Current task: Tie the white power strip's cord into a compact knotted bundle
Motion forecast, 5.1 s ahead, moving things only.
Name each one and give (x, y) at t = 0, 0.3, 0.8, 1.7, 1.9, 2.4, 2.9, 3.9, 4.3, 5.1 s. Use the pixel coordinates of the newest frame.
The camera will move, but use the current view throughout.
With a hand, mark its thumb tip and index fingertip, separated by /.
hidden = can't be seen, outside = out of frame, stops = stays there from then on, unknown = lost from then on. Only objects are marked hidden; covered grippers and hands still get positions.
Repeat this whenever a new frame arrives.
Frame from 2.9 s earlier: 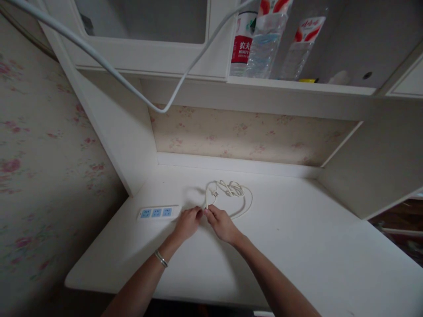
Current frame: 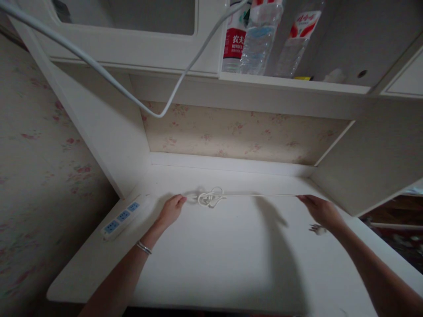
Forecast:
white power strip with cord: (124, 216) (118, 217) (140, 216) (149, 219) (150, 219) (150, 219) (150, 221) (142, 215) (141, 215) (128, 210)
left hand: (188, 200)/(188, 207) (191, 197)/(189, 204) (211, 198)/(214, 194) (192, 223)/(196, 225) (192, 230)/(198, 223) (191, 224)/(194, 217) (191, 227)/(195, 218) (188, 219)/(186, 225) (209, 228)/(214, 228) (196, 206)/(195, 211)
right hand: (298, 200)/(297, 203) (318, 213)/(316, 212) (286, 230)/(285, 226) (203, 233)/(200, 237) (196, 230)/(194, 236) (196, 237)/(193, 239) (214, 225)/(209, 222) (242, 213)/(240, 217) (240, 224)/(229, 220) (291, 214)/(291, 217)

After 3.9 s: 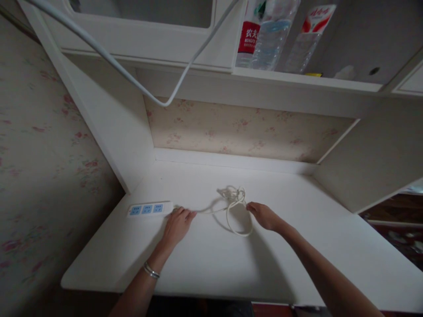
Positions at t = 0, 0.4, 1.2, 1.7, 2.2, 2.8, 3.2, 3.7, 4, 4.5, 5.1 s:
white power strip with cord: (149, 209) (149, 208) (136, 203) (147, 204) (152, 204) (155, 215) (160, 224) (160, 224) (159, 223) (156, 222) (149, 223)
left hand: (195, 213)/(192, 218) (215, 222)/(220, 221) (201, 201)/(201, 206) (217, 202)/(218, 206) (191, 206)/(192, 205) (199, 210)/(201, 211) (205, 220)/(211, 209) (206, 215)/(203, 206) (203, 217)/(205, 209) (204, 216)/(207, 217) (201, 206)/(200, 211)
right hand: (247, 208)/(245, 212) (245, 218)/(234, 214) (294, 209)/(294, 213) (275, 244)/(274, 243) (253, 233)/(258, 245) (206, 220)/(206, 226) (203, 215)/(200, 218) (215, 214)/(210, 214) (210, 222)/(208, 204) (213, 218)/(210, 222) (298, 211)/(297, 214)

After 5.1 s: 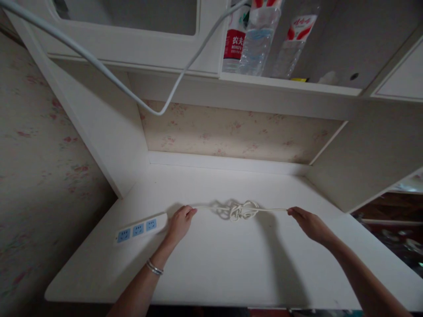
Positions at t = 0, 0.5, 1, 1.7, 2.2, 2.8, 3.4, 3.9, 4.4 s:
white power strip with cord: (140, 229) (145, 235) (143, 241) (160, 243) (160, 243) (159, 242) (152, 242) (148, 229) (154, 231)
left hand: (194, 209)/(193, 215) (192, 204)/(195, 200) (180, 213)/(182, 211) (202, 225)/(208, 220) (201, 213)/(200, 205) (203, 219)/(205, 223) (200, 222)/(203, 223) (192, 209)/(192, 213) (199, 207)/(198, 210)
right hand: (291, 213)/(290, 215) (252, 264)/(250, 266) (212, 226)/(216, 236) (202, 212)/(201, 219) (208, 210)/(205, 210) (208, 219)/(202, 209) (206, 213)/(207, 220) (262, 198)/(263, 205) (228, 248)/(227, 243)

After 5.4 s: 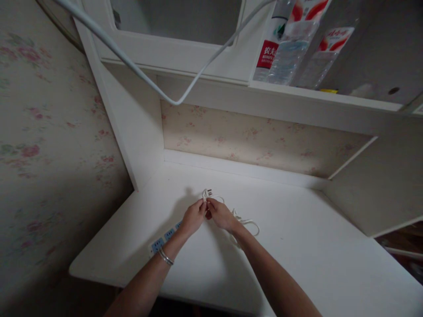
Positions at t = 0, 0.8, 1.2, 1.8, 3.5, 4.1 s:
white power strip with cord: (170, 235) (168, 240) (167, 241) (169, 238) hidden (184, 235)
left hand: (205, 203)/(209, 207) (203, 204)/(203, 202) (211, 206)/(208, 210) (203, 198)/(205, 201) (205, 210)/(206, 200) (197, 231)/(192, 208)
right hand: (209, 202)/(203, 206) (223, 205)/(215, 195) (219, 205)/(209, 196) (214, 199)/(207, 195) (223, 177)/(220, 183) (217, 172)/(216, 177)

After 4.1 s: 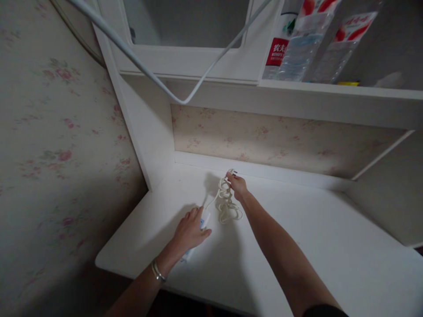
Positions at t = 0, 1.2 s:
white power strip with cord: (196, 235) (176, 183)
left hand: (209, 231)/(204, 209) (182, 185)/(175, 185)
right hand: (227, 173)/(227, 178) (244, 235)/(240, 237)

